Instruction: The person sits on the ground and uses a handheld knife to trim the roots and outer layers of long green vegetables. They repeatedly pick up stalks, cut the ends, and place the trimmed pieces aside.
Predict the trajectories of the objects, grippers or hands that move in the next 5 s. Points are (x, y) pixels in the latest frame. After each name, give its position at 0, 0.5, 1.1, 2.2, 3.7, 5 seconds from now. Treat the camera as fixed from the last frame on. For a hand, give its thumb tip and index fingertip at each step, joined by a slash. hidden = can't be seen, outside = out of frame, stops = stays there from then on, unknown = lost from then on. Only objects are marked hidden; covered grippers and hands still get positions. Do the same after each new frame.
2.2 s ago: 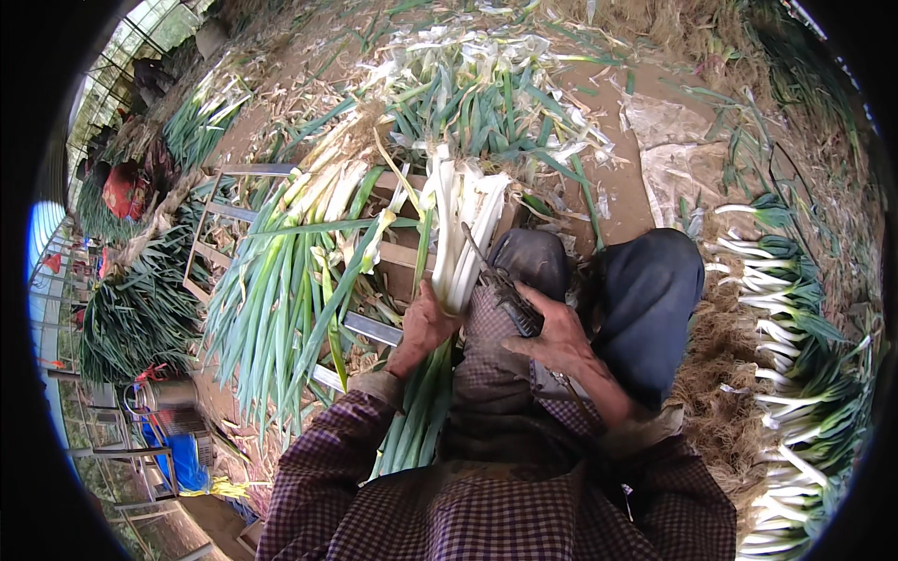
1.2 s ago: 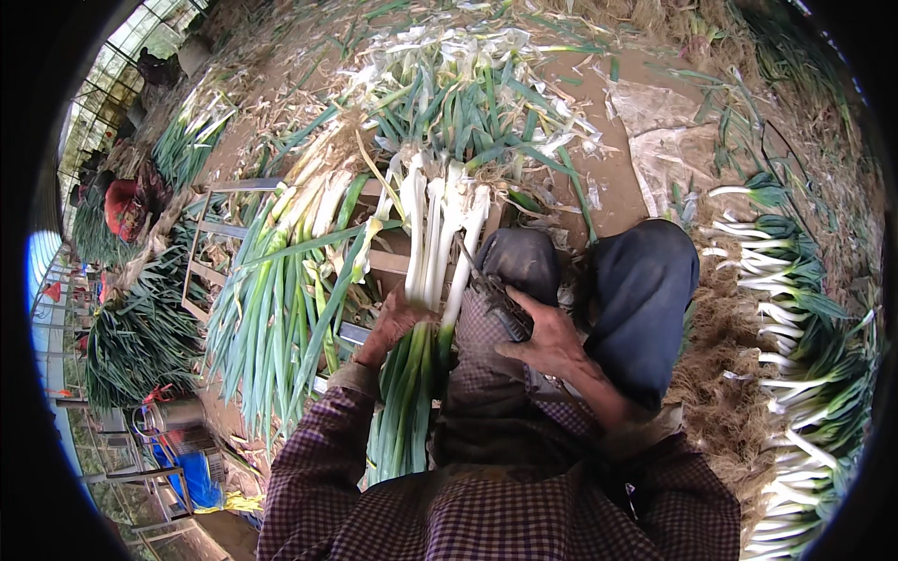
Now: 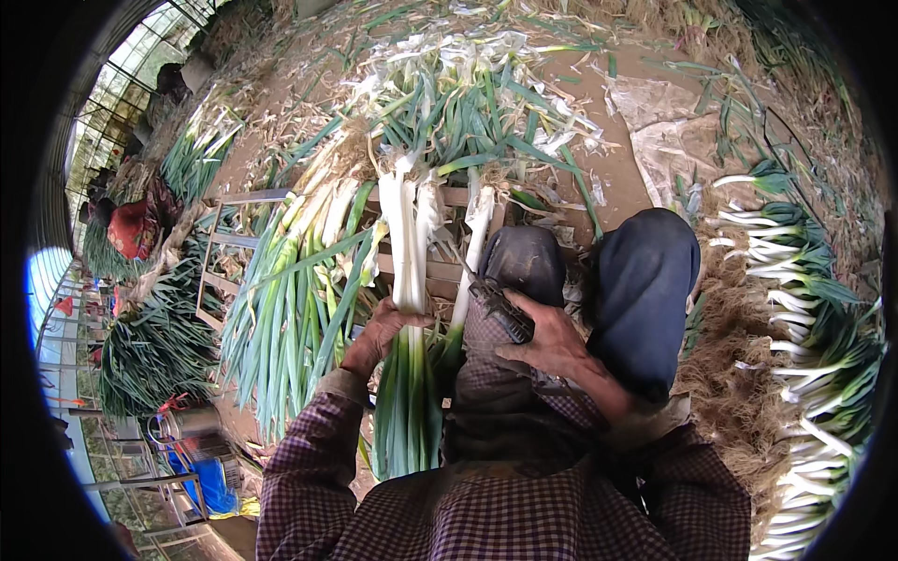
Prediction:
bunch of white-stalked green onions: (410, 309) (426, 307) (435, 305) (344, 338) (407, 392) (450, 424)
handful of stripped onion leaves and skins: hidden hidden hidden hidden (428, 281) (464, 192)
left hand: (429, 321)/(425, 303) (444, 319)/(443, 309) (454, 319)/(450, 308) (389, 394)/(376, 358) (424, 458)/(424, 411) (451, 490)/(456, 465)
right hand: (503, 352)/(507, 291) (505, 353)/(511, 291) (507, 350)/(518, 289) (368, 278)/(368, 206) (396, 320)/(394, 294) (465, 137)/(459, 142)

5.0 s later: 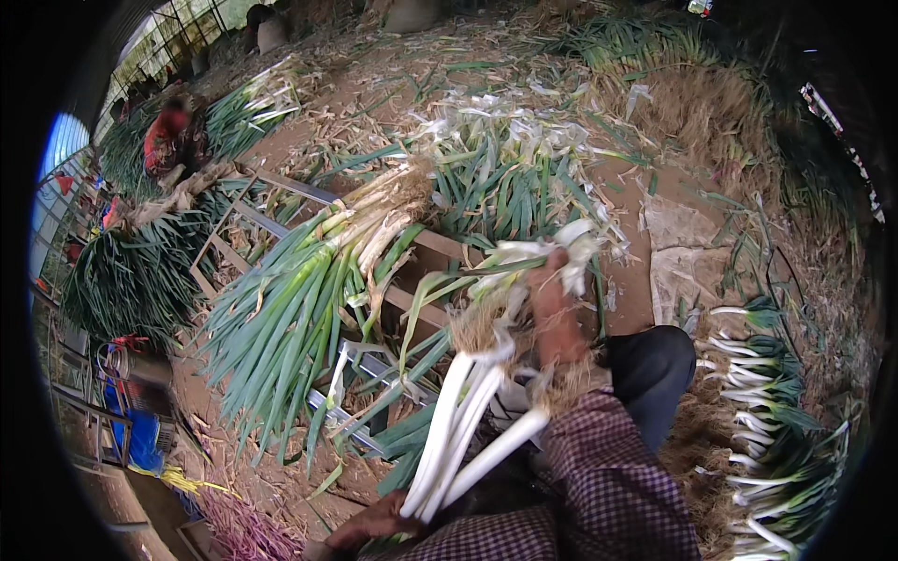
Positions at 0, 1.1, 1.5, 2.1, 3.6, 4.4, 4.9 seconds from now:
bunch of white-stalked green onions: (442, 470) (343, 438) (392, 436) (404, 437) (440, 351) (807, 372) (782, 400)
handful of stripped onion leaves and skins: (512, 269) (513, 86) (499, 168) hidden hidden hidden hidden
left hand: (430, 530)/(436, 508) (362, 464)/(360, 448) (400, 480)/(401, 466) (410, 491)/(403, 460) (399, 413)/(380, 378) (402, 393)/(400, 356) (408, 389)/(409, 368)
right hand: (539, 225)/(528, 226) (502, 93)/(544, 53) (410, 289)/(425, 284) (490, 252)/(486, 251) (468, 429)/(451, 419) (787, 375)/(786, 368) (735, 399)/(745, 384)

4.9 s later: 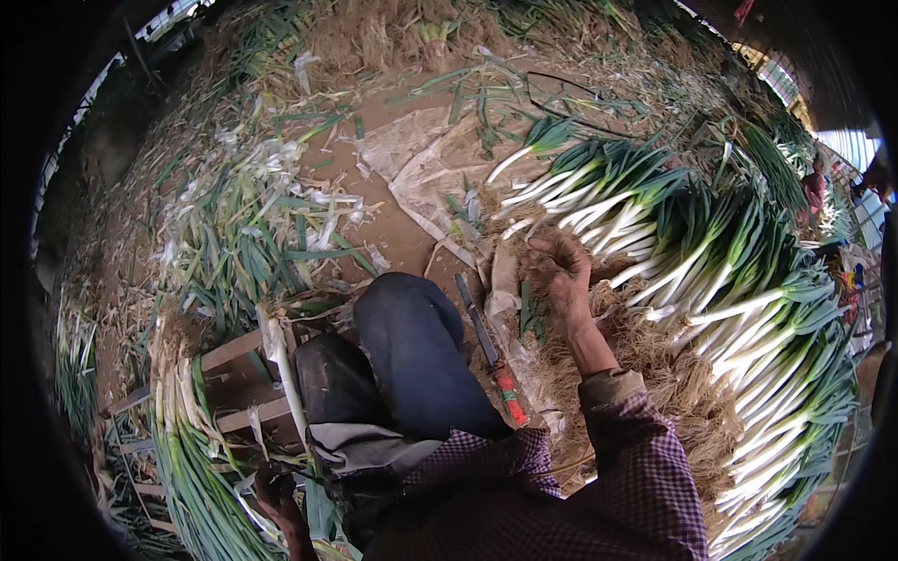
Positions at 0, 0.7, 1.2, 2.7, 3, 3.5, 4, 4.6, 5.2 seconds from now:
single long green onion: (295, 400) (300, 417) (249, 437) (248, 518) (239, 495) (273, 490) (265, 463) (591, 141) hidden
strip of white onion skin: hidden hidden (249, 346) (194, 184) (132, 204) hidden hidden hidden hidden
left hand: (286, 482)/(272, 467) (328, 434)/(310, 423) (270, 449)/(270, 441) (315, 557)/(320, 550) (294, 532)/(302, 525) (302, 544)/(303, 536) (296, 516)/(275, 487) (217, 481)/(219, 479) (243, 444)/(243, 441)
right hand: (537, 258)/(539, 233) (380, 491)/(361, 460) (390, 500)/(367, 465) (179, 199)/(186, 191) (163, 344)/(137, 272) (299, 292)/(292, 294) (311, 434)/(289, 429) (581, 198)/(589, 189) (383, 467)/(355, 428)

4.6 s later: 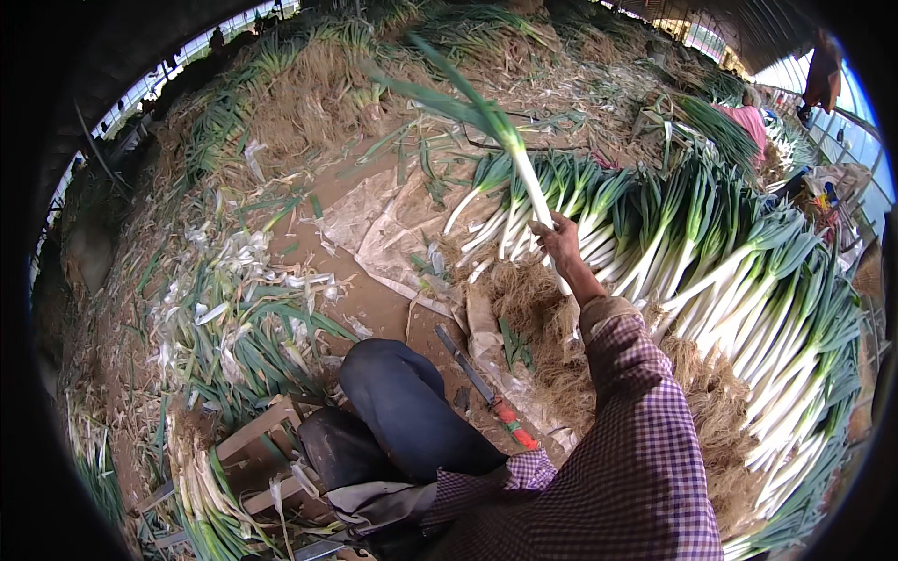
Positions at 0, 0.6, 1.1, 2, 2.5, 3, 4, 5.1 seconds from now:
black air gun with thin metal nozzle: hidden hidden (390, 536) (321, 542) (323, 537) (316, 534) (325, 532) (325, 533)
bunch of leafy unpeeled green onions: hidden hidden (237, 544) (237, 544) (237, 544) (236, 543) (258, 537) (276, 535)
left hand: (258, 558)/(260, 557) (276, 520)/(275, 517) (314, 520)/(295, 518) (268, 541)/(271, 522) (236, 546)/(216, 550) (248, 544)/(238, 551) (305, 555)/(280, 555) (316, 558)/(302, 557)
right hand: (530, 227)/(537, 216) (402, 512)/(370, 482) (427, 539)/(397, 522) outside/(319, 530) outside/(326, 529) (342, 553)/(324, 528) (355, 544)/(313, 519) (355, 543)/(314, 515)

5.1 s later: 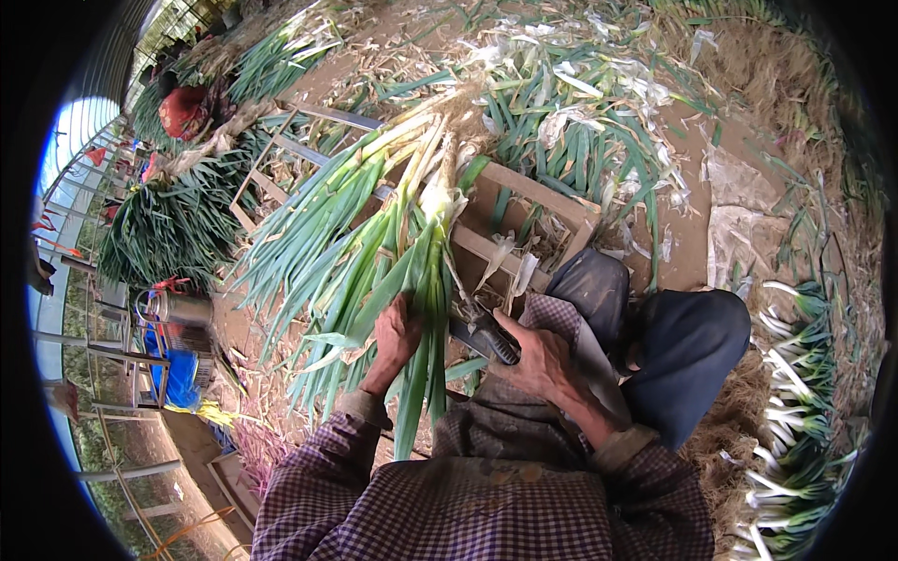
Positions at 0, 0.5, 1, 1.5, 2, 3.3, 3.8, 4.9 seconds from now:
black air gun with thin metal nozzle: (485, 330) (473, 306) (469, 341) (465, 340) (463, 340) (480, 340) (471, 287) (473, 336)
bunch of leafy unpeeled green onions: (425, 266) (423, 281) (422, 293) (411, 295) (410, 292) (420, 300) (419, 308) (419, 317)
left hand: (420, 316)/(409, 300) (414, 349)/(403, 334) (420, 360)/(410, 341) (414, 329)/(401, 301) (412, 291)/(407, 273) (421, 316)/(405, 300) (423, 338)/(402, 320) (414, 343)/(416, 317)
right hand: (494, 367)/(500, 309) (480, 339)/(485, 286) (475, 377)/(474, 324) (479, 378)/(477, 324) (481, 380)/(475, 326) (484, 385)/(493, 328) (474, 326)/(485, 276) (474, 376)/(483, 321)

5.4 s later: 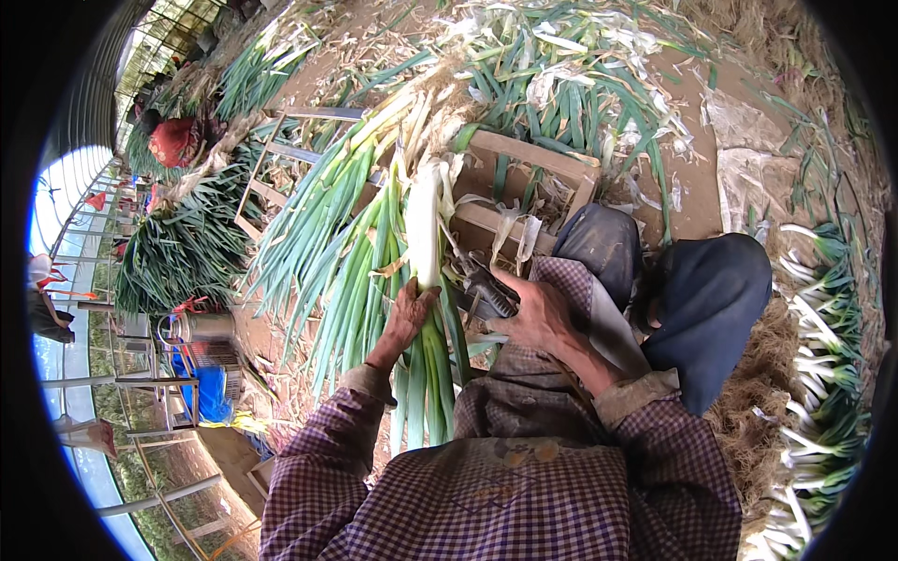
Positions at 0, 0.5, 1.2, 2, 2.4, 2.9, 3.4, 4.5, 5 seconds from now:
black air gun with thin metal nozzle: (485, 286) (475, 292) (496, 383) (502, 376) (485, 310) (495, 330) (503, 275) (495, 261) (517, 253)
bunch of leafy unpeeled green onions: (425, 288) (411, 305) (422, 326) (426, 324) (429, 315) (438, 309) (453, 303) (438, 301) (453, 274)
left hand: (437, 291)/(430, 290) (430, 309)/(429, 302) (421, 340)/(421, 322) (421, 321)/(423, 316) (426, 319)/(425, 315) (439, 304)/(434, 301) (451, 307)/(454, 296) (454, 321)/(451, 311) (458, 294)/(448, 257)
right hand: (492, 322)/(495, 267) (489, 334)/(487, 276) (525, 413)/(505, 362) (526, 407)/(509, 355) (502, 350)/(499, 293) (503, 366)/(502, 311) (515, 313)/(516, 260) (501, 303)/(505, 246) (509, 294)/(526, 244)

